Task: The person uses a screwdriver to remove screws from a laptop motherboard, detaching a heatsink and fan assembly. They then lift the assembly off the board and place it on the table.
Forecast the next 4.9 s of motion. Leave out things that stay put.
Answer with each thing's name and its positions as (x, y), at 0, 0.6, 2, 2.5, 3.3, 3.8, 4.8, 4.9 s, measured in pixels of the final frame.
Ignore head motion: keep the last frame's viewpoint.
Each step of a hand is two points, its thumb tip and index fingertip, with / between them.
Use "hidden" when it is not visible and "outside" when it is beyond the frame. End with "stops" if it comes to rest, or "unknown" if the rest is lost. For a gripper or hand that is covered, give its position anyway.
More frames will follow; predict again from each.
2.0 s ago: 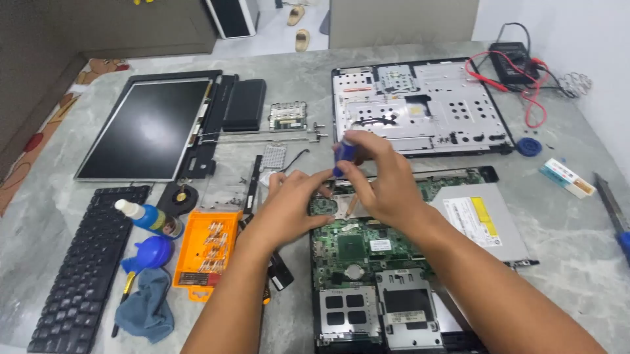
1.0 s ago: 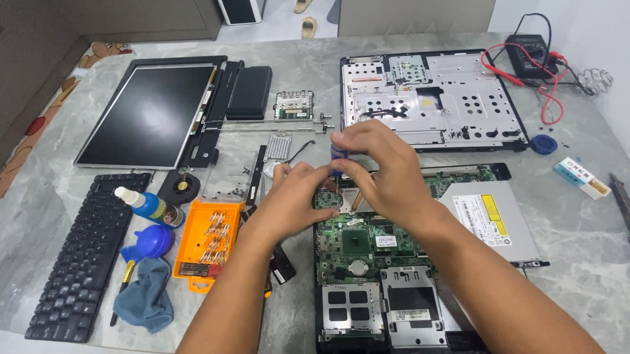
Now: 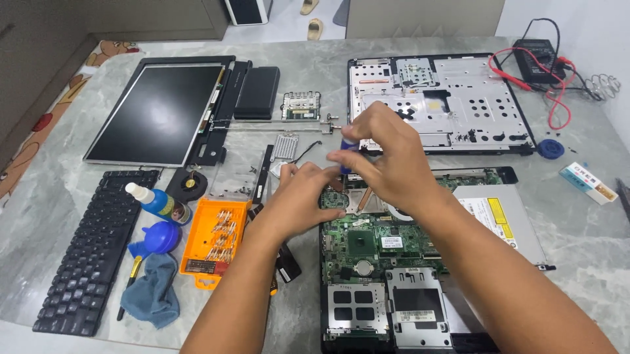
blue-handled screwdriver: (346, 162) (342, 161) (339, 163) (339, 160) (348, 163) (350, 173) (337, 191) (340, 191)
left hand: (341, 217)/(340, 177) (340, 216)/(341, 177) (339, 216)/(340, 185) (341, 217)/(345, 179) (337, 216)/(341, 179) (337, 218)/(344, 173) (335, 218)/(333, 192) (335, 218)/(336, 189)
right hand: (335, 152)/(349, 138) (333, 141)/(342, 133) (335, 148)/(337, 140) (339, 144)/(330, 133) (340, 147)/(345, 131) (352, 159)/(355, 137) (331, 177)/(333, 172) (334, 179)/(339, 173)

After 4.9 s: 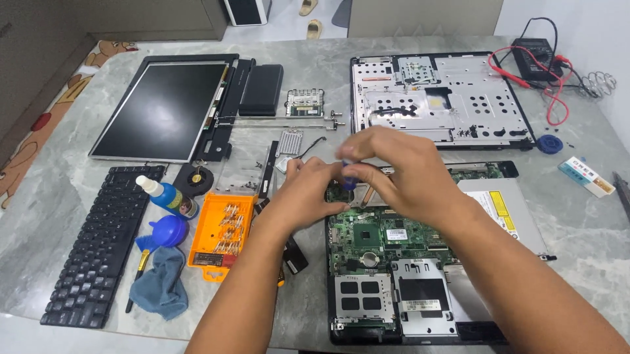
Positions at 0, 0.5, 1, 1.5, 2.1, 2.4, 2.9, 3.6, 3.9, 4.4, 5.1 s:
left hand: (342, 210)/(343, 182) (341, 210)/(345, 179) (347, 210)/(349, 179) (343, 211)/(347, 171) (342, 206)/(348, 178) (339, 207)/(346, 178) (347, 208)/(352, 180) stops
right hand: (343, 169)/(349, 163) (344, 167)/(349, 152) (355, 166)/(349, 150) (351, 170)/(355, 152) (350, 164)/(350, 149) (346, 166)/(356, 148) (350, 171)/(354, 153) (344, 166)/(362, 152) (344, 175)/(354, 156) (356, 172)/(352, 144) (353, 175)/(348, 153)

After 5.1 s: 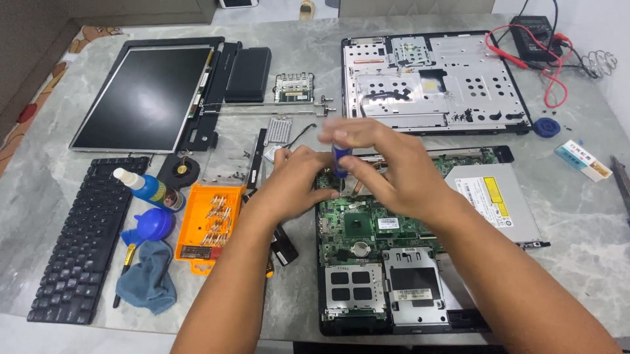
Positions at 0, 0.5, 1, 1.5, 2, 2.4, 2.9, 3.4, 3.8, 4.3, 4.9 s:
blue-handled screwdriver: (341, 168) (345, 162) (338, 169) (343, 164) (415, 133) (408, 135) (400, 139) (406, 133) (404, 134) (400, 137) (403, 130)
right hand: (341, 163)/(334, 140) (338, 169)/(343, 138) (336, 159)/(333, 144) (339, 157)/(341, 125) (422, 125)/(433, 93) (410, 128)/(421, 98) (389, 136)/(405, 103) (411, 122)/(405, 98) (403, 130)/(403, 104) (400, 130)/(404, 111) (408, 122)/(402, 98)

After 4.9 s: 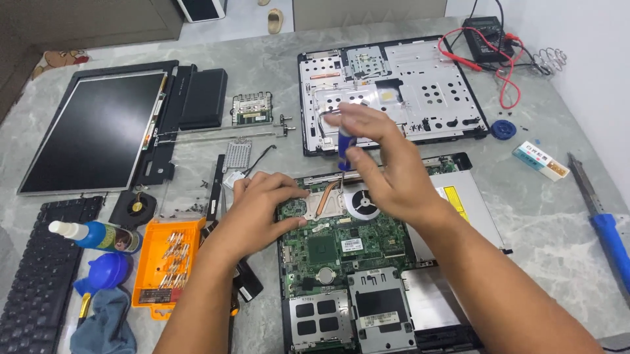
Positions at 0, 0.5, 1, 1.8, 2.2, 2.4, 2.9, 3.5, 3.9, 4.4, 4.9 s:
blue-handled screwdriver: (345, 158) (342, 166) (339, 163) (331, 180) (315, 179) (313, 177) (309, 176) (293, 167) (292, 172) stops
right hand: (348, 150)/(339, 126) (336, 159)/(346, 143) (331, 163)/(338, 135) (327, 187)/(333, 149) (314, 183)/(318, 154) (316, 182)/(319, 153) (309, 179)/(307, 146) (291, 170)/(286, 134) (286, 175)/(278, 142) (289, 169)/(258, 147) (286, 166)/(268, 140)

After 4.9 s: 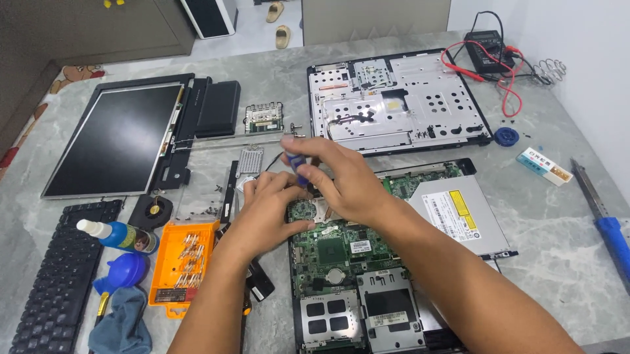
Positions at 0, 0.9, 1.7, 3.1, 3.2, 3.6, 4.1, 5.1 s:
blue-handled screwdriver: (301, 175) (302, 174) (350, 143) (359, 187) (364, 183) (362, 183) (357, 189) (356, 192)
left hand: (311, 230)/(307, 203) (312, 230)/(306, 204) (316, 226)/(314, 201) (311, 221)/(309, 205) (310, 220)/(309, 206) (310, 222)/(310, 204) (341, 247)/(344, 221) (342, 241)/(345, 219)
right hand: (300, 169)/(283, 144) (295, 178)/(296, 156) (349, 140)/(351, 91) (361, 182)/(355, 153) (362, 185)/(369, 155) (358, 190)/(361, 157) (360, 188)/(353, 168) (353, 190)/(352, 170)

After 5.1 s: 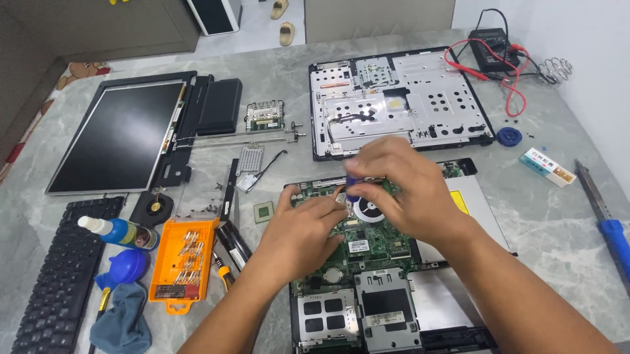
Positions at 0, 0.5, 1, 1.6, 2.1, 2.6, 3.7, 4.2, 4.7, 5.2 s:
blue-handled screwdriver: (352, 191) (354, 187) (351, 192) (370, 172) (542, 160) (545, 215) (568, 202) (413, 151) (352, 160) (355, 154)
left hand: (339, 239)/(343, 217) (338, 239)/(342, 219) (339, 239)/(345, 218) (308, 212)/(314, 195) (237, 185)/(240, 180) (258, 220)/(256, 197) (271, 219)/(272, 190) (315, 232)/(307, 196) (310, 223)/(304, 196) (308, 225)/(304, 197)
right hand: (350, 189)/(349, 169) (354, 189)/(345, 165) (342, 191)/(350, 174) (361, 175)/(371, 139) (537, 171)/(566, 161) (546, 231)/(558, 228) (564, 218)/(567, 214) (407, 148)/(448, 99) (350, 158)/(358, 125) (352, 149)/(361, 116)

